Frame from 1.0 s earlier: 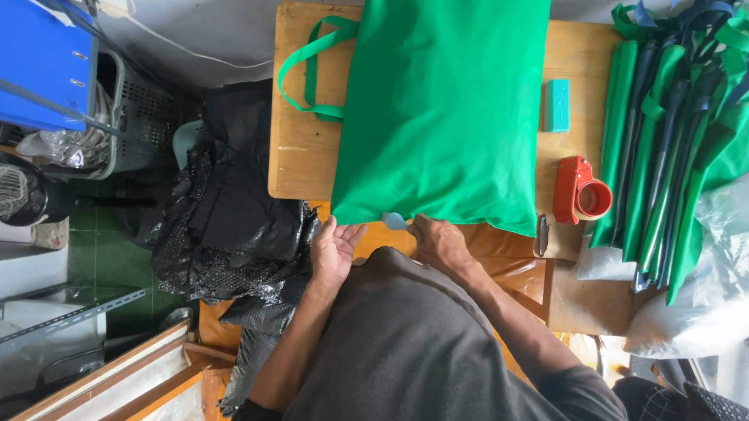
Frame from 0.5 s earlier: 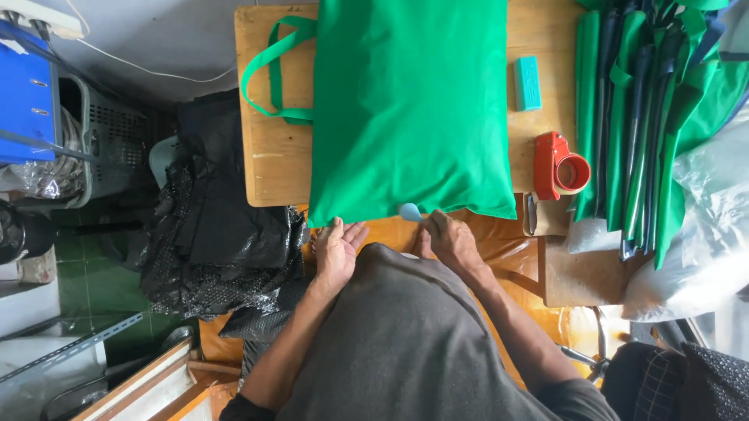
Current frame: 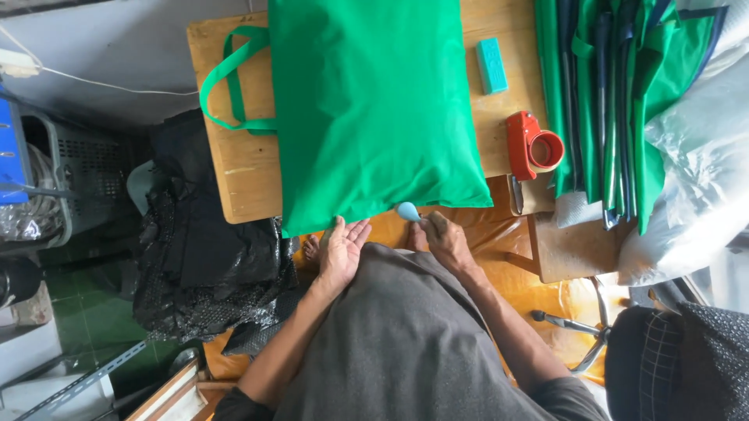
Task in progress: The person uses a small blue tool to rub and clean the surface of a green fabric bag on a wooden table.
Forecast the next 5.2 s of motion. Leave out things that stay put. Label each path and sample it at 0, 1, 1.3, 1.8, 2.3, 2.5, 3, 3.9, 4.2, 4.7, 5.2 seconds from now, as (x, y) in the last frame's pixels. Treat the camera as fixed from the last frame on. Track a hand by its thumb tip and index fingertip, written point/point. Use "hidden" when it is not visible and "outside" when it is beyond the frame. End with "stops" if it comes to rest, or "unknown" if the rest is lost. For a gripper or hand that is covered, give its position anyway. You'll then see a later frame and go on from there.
green fabric bag: (372, 96) (368, 84) (366, 81) (367, 80) (373, 75) (369, 77) (373, 85) (377, 83) (373, 85) (372, 82) (348, 107)
small light blue tool: (411, 213) (442, 211) (486, 207) (506, 210) (448, 206) (409, 202) (285, 235) (290, 232) (308, 230) (510, 196) (432, 186)
left hand: (346, 217)/(356, 215) (416, 194)/(423, 197) (430, 192)/(437, 194) (451, 194)/(459, 200) (415, 193)/(420, 201) (342, 211)/(341, 214) (314, 231)/(306, 223) (277, 231)/(288, 230) (281, 224)/(289, 225) (278, 221)/(280, 224) (240, 209)/(228, 211)
right hand: (419, 221)/(423, 225) (457, 224)/(456, 232) (490, 222)/(485, 229) (510, 227)/(499, 236) (462, 215)/(462, 225) (418, 213)/(425, 220) (302, 230)/(310, 227) (302, 233)/(315, 229) (320, 225)/(333, 222) (513, 204)/(516, 215) (411, 213)/(434, 219)

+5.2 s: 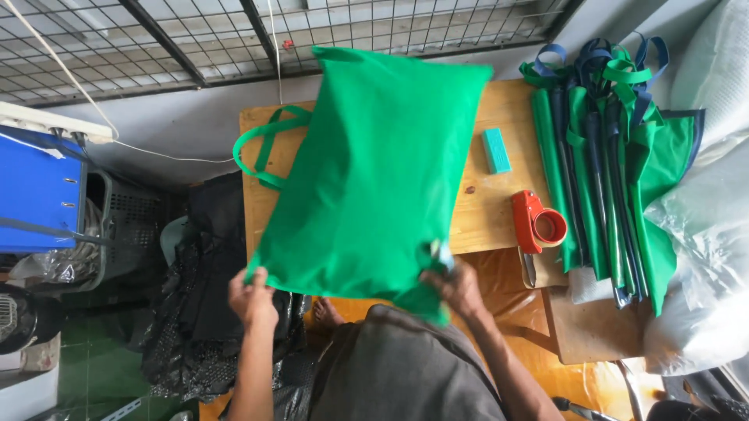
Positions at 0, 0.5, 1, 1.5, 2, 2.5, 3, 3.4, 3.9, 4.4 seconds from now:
green fabric bag: (369, 181) (361, 193) (357, 194) (369, 213) (387, 201) (385, 188) (377, 158) (369, 165) (371, 165) (373, 171)
small light blue tool: (441, 255) (505, 129) (467, 155) (446, 293) (438, 310) (383, 283) (353, 249) (353, 265) (302, 313) (312, 308)
left hand: (263, 266)/(252, 267) (339, 285)/(281, 285) (304, 275)/(266, 266) (273, 248)/(241, 267) (314, 205)/(285, 196) (326, 190)/(302, 189) (298, 217)/(296, 217) (305, 294)/(303, 296) (302, 307)/(297, 307) (300, 305)/(301, 307)
right hand: (421, 279)/(442, 286) (494, 139)/(484, 146) (470, 167)/(482, 175) (447, 306)/(458, 322) (437, 315)/(442, 328) (387, 293)/(402, 295) (361, 257)/(357, 246) (350, 288)/(362, 267) (310, 312)/(317, 308) (323, 307)/(334, 303)

